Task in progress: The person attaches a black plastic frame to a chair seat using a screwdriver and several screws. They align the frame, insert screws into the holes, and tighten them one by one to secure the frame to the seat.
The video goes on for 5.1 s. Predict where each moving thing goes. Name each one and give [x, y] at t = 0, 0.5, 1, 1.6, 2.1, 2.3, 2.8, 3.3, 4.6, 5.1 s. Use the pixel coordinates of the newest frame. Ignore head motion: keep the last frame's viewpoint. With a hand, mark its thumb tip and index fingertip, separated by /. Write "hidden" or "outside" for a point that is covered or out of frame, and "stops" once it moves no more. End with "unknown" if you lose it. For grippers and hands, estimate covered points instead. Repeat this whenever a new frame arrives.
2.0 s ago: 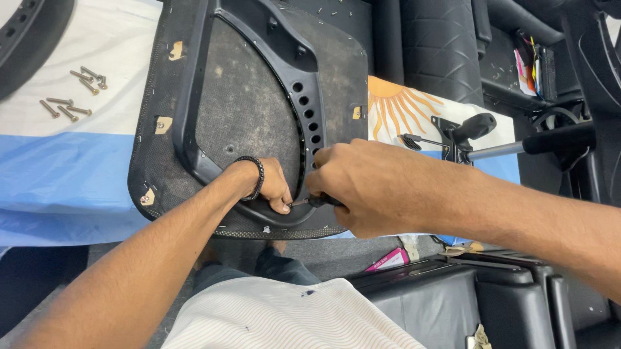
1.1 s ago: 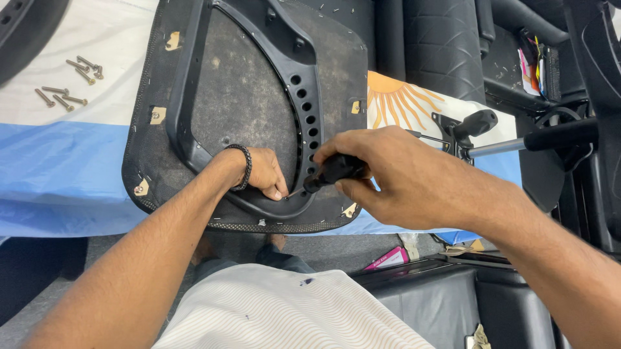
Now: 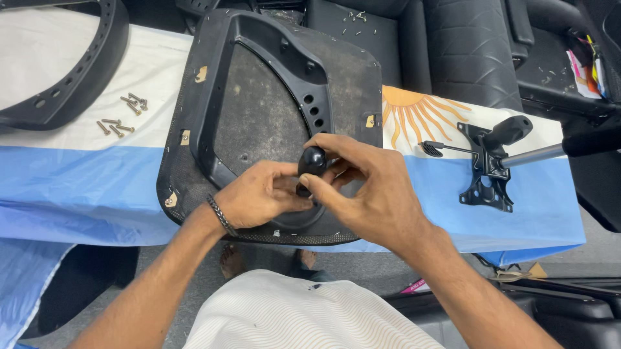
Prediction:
black-handled screwdriver: [310, 168] [315, 170] [321, 165] [318, 163] [323, 168] [329, 171] [324, 171] [321, 170] [332, 168] [336, 164]
left hand: [309, 203]/[320, 189] [310, 197]/[316, 191] [309, 192]/[314, 180] [310, 192]/[314, 171] [314, 198]/[313, 187] [310, 195]/[318, 173] [314, 197]/[315, 191] [306, 205]/[295, 205] [326, 194]/[332, 178] [322, 190]/[331, 175]
right hand: [310, 182]/[308, 147] [321, 188]/[308, 146] [314, 184]/[327, 147] [311, 184]/[310, 145] [307, 185]/[322, 150] [322, 195]/[313, 155] [312, 187]/[317, 157] [310, 190]/[330, 156] [342, 185]/[327, 147] [337, 190]/[335, 144]

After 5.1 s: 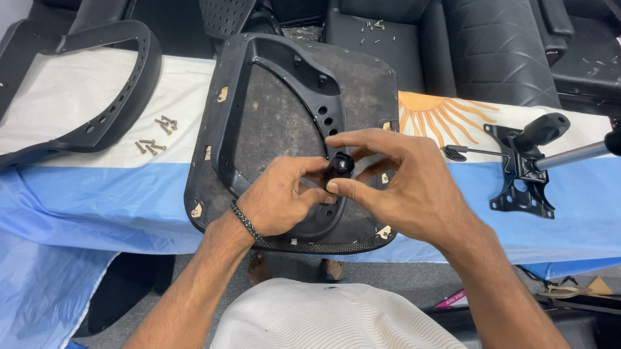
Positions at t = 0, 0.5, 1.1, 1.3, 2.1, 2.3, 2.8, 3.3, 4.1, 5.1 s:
black-handled screwdriver: [339, 167] [342, 165] [342, 172] [345, 175] [344, 169] [343, 175] [340, 181] [343, 176] [333, 175] [335, 175]
left hand: [328, 193]/[338, 179] [332, 193]/[337, 173] [338, 204]/[336, 189] [338, 204]/[344, 176] [343, 201]/[343, 174] [339, 202]/[342, 167] [341, 207]/[340, 176] [341, 205]/[342, 174] [334, 215]/[337, 174] [338, 203]/[339, 186]
right hand: [338, 191]/[335, 148] [332, 182]/[343, 151] [336, 188]/[336, 148] [342, 192]/[339, 159] [330, 185]/[352, 160] [341, 182]/[333, 158] [336, 189]/[327, 166] [341, 181]/[332, 158] [334, 186]/[337, 163] [342, 189]/[336, 161]

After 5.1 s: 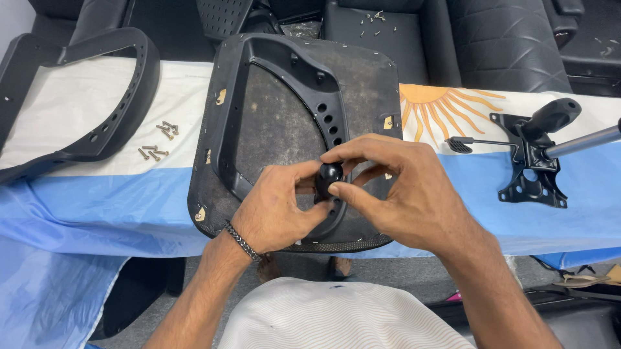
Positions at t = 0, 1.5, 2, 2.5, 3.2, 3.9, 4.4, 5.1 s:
left hand: [335, 204]/[335, 187] [336, 207]/[334, 188] [332, 208]/[335, 188] [328, 216]/[331, 185] [336, 214]/[338, 186] [331, 212]/[333, 188] [327, 207]/[338, 178] [338, 218]/[331, 202]
right hand: [336, 190]/[329, 162] [338, 199]/[341, 167] [332, 197]/[347, 170] [331, 195]/[335, 168] [328, 197]/[320, 164] [330, 194]/[326, 170] [330, 191]/[324, 166] [317, 199]/[334, 174]

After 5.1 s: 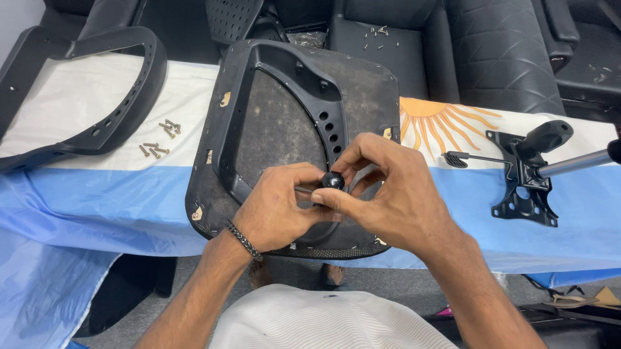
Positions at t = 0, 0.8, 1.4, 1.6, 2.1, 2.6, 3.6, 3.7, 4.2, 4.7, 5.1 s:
black-handled screwdriver: [332, 182] [339, 182] [332, 181] [337, 181] [330, 181] [330, 183] [337, 186] [342, 184] [348, 179] [339, 177] [344, 180]
left hand: [338, 219]/[332, 204] [339, 217]/[338, 202] [342, 210]/[344, 199] [343, 214]/[340, 205] [337, 207]/[335, 200] [324, 205]/[321, 215] [346, 217]/[335, 205] [344, 221]/[333, 198] [344, 209]/[334, 197] [336, 205]/[331, 192] [338, 213]/[337, 201]
right hand: [320, 198]/[338, 175] [330, 204]/[337, 172] [337, 193]/[336, 170] [332, 198]/[348, 174] [340, 194]/[333, 167] [338, 198]/[340, 173] [328, 202]/[338, 175] [328, 198]/[345, 174] [337, 192]/[339, 169] [342, 194]/[332, 161] [326, 198]/[357, 178]

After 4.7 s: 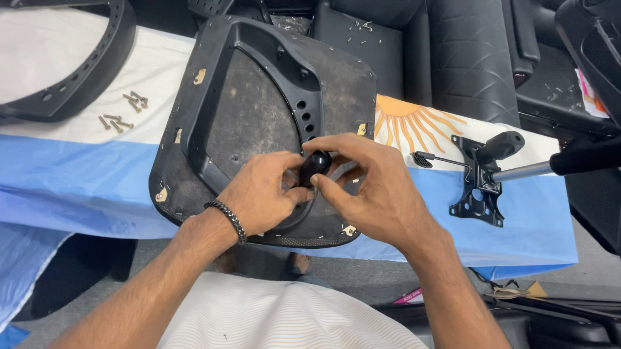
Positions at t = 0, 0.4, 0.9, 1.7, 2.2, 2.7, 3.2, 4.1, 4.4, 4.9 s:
black-handled screwdriver: [314, 167] [319, 171] [314, 167] [321, 162] [319, 158] [321, 164] [315, 164] [331, 166] [320, 161] [299, 180]
left hand: [310, 195]/[305, 182] [311, 203]/[311, 192] [316, 203]/[318, 173] [320, 194]/[319, 171] [315, 192]/[309, 164] [315, 195]/[318, 164] [318, 199]/[324, 170] [284, 219]/[282, 218] [285, 213]/[281, 213] [243, 169]/[250, 158]
right hand: [317, 183]/[309, 149] [300, 187]/[333, 170] [313, 177]/[320, 157] [310, 175]/[322, 143] [305, 168]/[334, 156] [315, 175]/[336, 161] [308, 174]/[329, 162] [337, 149]/[352, 147] [361, 151]/[353, 166] [332, 183]/[323, 190]

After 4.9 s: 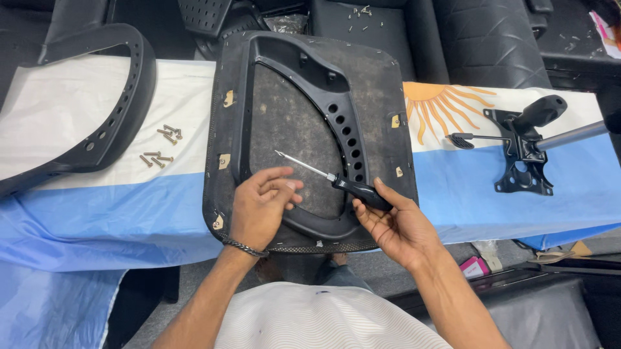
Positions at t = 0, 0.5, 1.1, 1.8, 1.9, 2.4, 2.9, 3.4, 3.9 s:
black-handled screwdriver: [343, 183] [346, 179] [391, 177] [406, 183] [390, 190] [367, 197] [370, 207] [359, 210] [359, 209]
small screw: [278, 152] [281, 154] [314, 177] [347, 201] [351, 197] [343, 201] [341, 213] [335, 220] [335, 220]
left hand: [290, 183]/[292, 170] [278, 152]/[285, 149] [329, 219]/[324, 217] [343, 197]/[343, 201] [342, 191]/[343, 197] [341, 197]/[343, 211] [325, 223]/[327, 219] [328, 224]/[334, 223] [331, 226]/[333, 227]
right hand: [379, 181]/[370, 190] [382, 174]/[372, 184] [434, 164]/[428, 175] [377, 189]/[375, 182] [361, 199]/[357, 189] [348, 205]/[352, 199] [351, 215]/[347, 212] [343, 217]/[340, 213] [345, 219]/[340, 216]

